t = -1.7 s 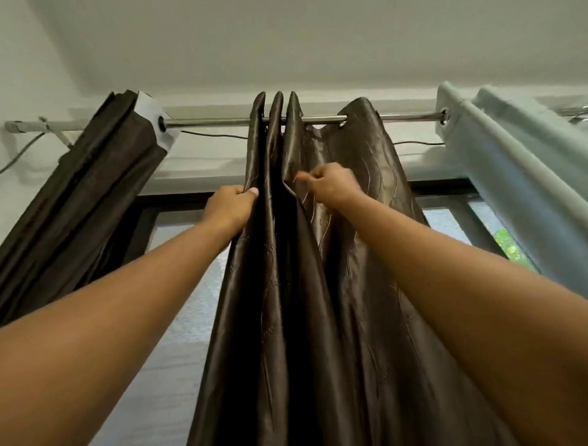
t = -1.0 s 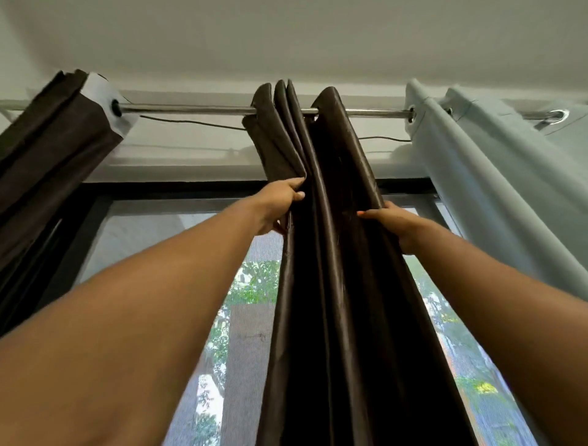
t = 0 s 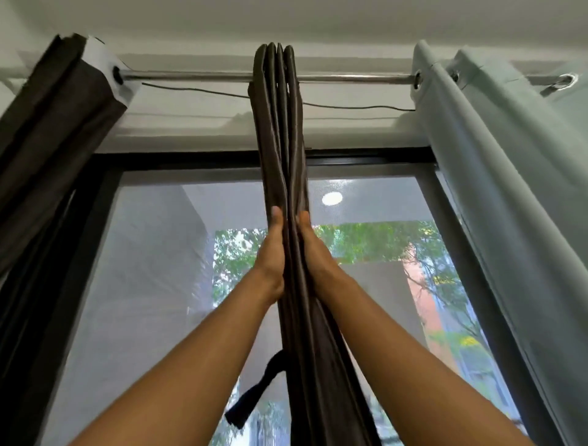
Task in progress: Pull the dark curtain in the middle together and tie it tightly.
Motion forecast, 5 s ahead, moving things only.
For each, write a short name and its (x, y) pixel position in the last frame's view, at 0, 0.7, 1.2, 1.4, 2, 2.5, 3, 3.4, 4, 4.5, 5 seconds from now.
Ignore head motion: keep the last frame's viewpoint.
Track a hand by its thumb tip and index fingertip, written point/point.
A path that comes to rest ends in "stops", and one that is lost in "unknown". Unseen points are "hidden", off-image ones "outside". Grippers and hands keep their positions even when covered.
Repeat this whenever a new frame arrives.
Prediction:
dark brown satin curtain: (299, 267) (325, 333) (315, 370) (314, 380) (300, 388) (283, 410) (288, 429) (284, 422) (282, 406) (294, 408) (301, 410)
dark fabric tie strap: (257, 391) (257, 391) (236, 390) (225, 396) (162, 427) stops
left hand: (275, 209)/(309, 212) outside/(353, 426) (285, 385)/(268, 366) (272, 385)/(256, 383) (237, 418)/(231, 405) (211, 444)/(208, 424) (230, 430)/(220, 411) (223, 424)/(213, 426) outside/(241, 424) outside outside
right hand: (306, 211)/(280, 219) (329, 407)/(336, 362) (354, 404)/(357, 337) (356, 411)/(358, 337) outside/(275, 412) outside/(233, 427) outside (283, 442)/(309, 394) outside outside/(269, 440) outside

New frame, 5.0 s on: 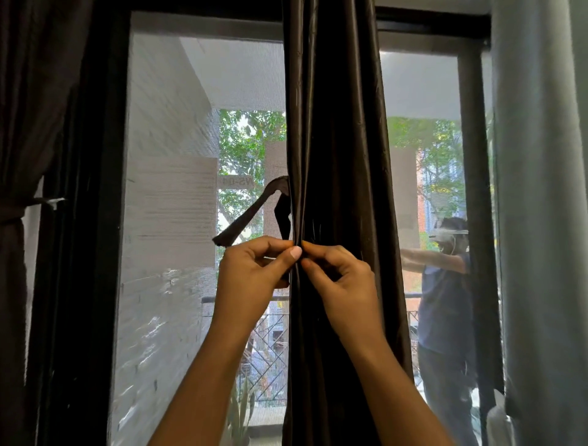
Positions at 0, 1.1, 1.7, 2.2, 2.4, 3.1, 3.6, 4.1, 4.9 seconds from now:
dark brown satin curtain: (335, 221) (328, 217) (346, 223) (345, 230) (345, 230) (343, 221) (348, 223) (373, 230) (389, 223)
left hand: (298, 250)/(297, 244) (300, 244)/(299, 240) (311, 242)/(310, 239) (310, 239)/(306, 237) (317, 239)/(314, 240) (334, 237)/(337, 237) (333, 235)/(331, 238) (340, 236)/(333, 233) (378, 235)/(385, 238)
right hand: (304, 259)/(300, 241) (313, 253)/(310, 229) (317, 258)/(311, 238) (378, 242)/(399, 214) (373, 241)/(379, 223) (340, 246)/(341, 238) (373, 242)/(378, 229) (406, 246)/(406, 232) (386, 268)/(378, 264)

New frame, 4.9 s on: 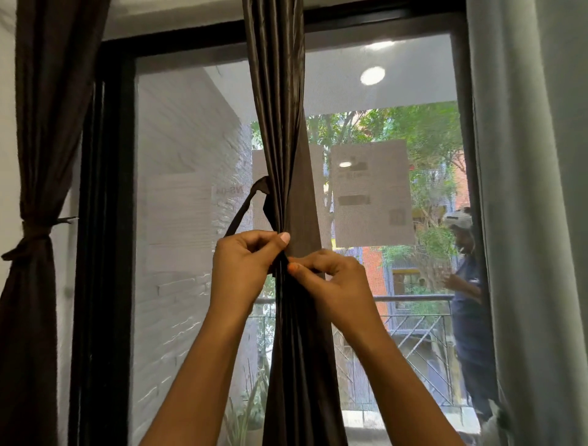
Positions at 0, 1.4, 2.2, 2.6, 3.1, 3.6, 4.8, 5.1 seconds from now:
dark brown satin curtain: (294, 221) (291, 216) (286, 218) (277, 219) (282, 221) (281, 223) (256, 229) (242, 230)
left hand: (286, 233)/(288, 235) (280, 238)/(280, 233) (280, 242)/(279, 237) (257, 241)/(252, 236) (275, 236)/(273, 231) (276, 247)/(269, 237) (243, 246)/(241, 240) (220, 243)/(216, 238)
right hand: (291, 263)/(286, 260) (291, 250)/(287, 232) (286, 259)/(283, 246) (303, 258)/(305, 253) (289, 248)/(291, 245) (295, 248)/(295, 245) (294, 256)/(295, 242) (266, 255)/(267, 253)

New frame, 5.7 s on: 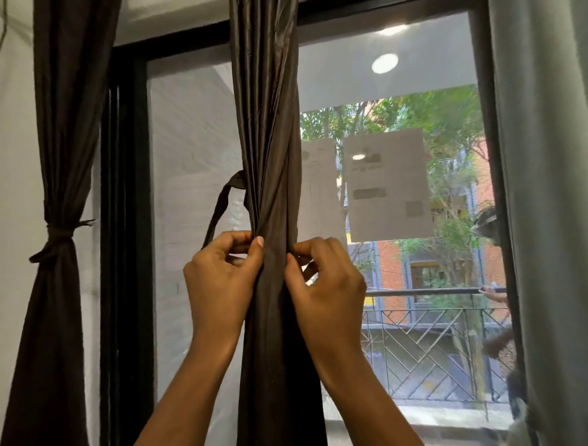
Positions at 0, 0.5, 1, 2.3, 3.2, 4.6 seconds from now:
dark brown satin curtain: (274, 225) (288, 223) (292, 224) (292, 227) (287, 220) (281, 211)
dark fabric tie strap: (222, 200) (222, 200) (222, 200) (222, 200) (233, 202) (312, 195)
left hand: (260, 237)/(255, 231) (285, 238)/(278, 232) (297, 239)/(291, 237) (290, 202)/(281, 195) (262, 204)/(267, 196) (276, 191)/(265, 159)
right hand: (287, 254)/(290, 252) (296, 251)/(297, 246) (305, 238)/(300, 226) (294, 200)/(295, 200) (285, 203)/(289, 191) (306, 203)/(302, 200)

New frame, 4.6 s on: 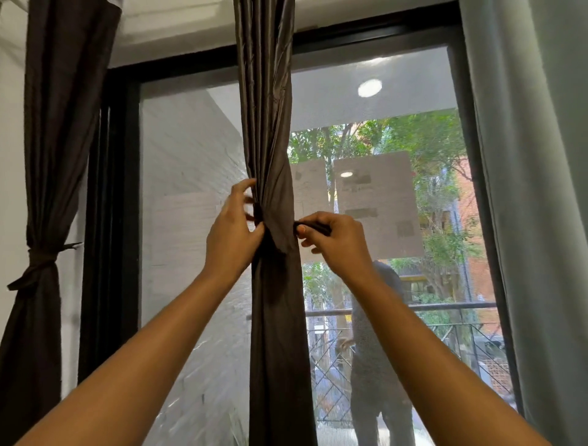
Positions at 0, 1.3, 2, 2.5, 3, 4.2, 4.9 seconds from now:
dark brown satin curtain: (276, 235) (307, 225) (293, 240) (282, 234) (271, 232) (301, 240) (293, 282)
dark fabric tie strap: (312, 227) (313, 180) (292, 201) (288, 210) (283, 206) (297, 217) (286, 223)
left hand: (270, 214)/(259, 183) (316, 192)/(315, 189) (299, 179)/(296, 184) (294, 214)/(293, 205) (274, 207)/(268, 210) (288, 244)/(285, 243) (283, 319)/(272, 300)
right hand: (300, 227)/(296, 223) (316, 183)/(323, 178) (307, 207)/(307, 206) (295, 219)/(297, 213) (287, 211)/(285, 217) (316, 200)/(314, 199) (297, 326)/(299, 319)

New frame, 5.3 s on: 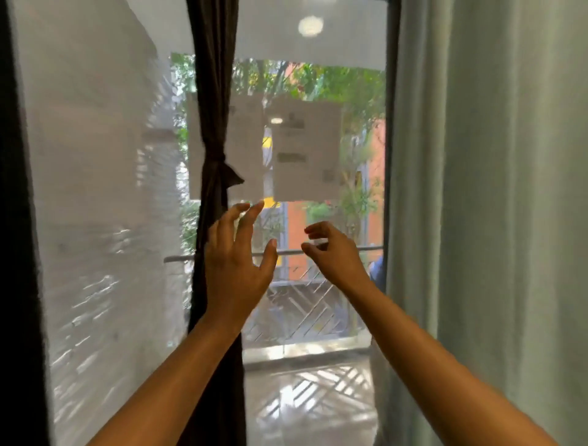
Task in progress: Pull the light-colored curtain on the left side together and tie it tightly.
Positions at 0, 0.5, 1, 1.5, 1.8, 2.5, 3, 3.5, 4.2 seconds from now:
pale green curtain: (482, 221) (482, 221) (552, 95) (482, 78) (476, 74) (544, 76) (531, 81) (503, 75) (465, 73)
left hand: (272, 240)/(260, 202) (474, 85)/(475, 39) (405, 27)/outside (360, 12)/outside (373, 16)/outside (497, 6)/outside (438, 4)/outside (429, 5)/outside (422, 1)/outside
right hand: (302, 242)/(305, 230) (530, 94)/(534, 80) (498, 51)/(518, 29) outside outside (516, 17)/outside (511, 15)/(502, 11) outside outside

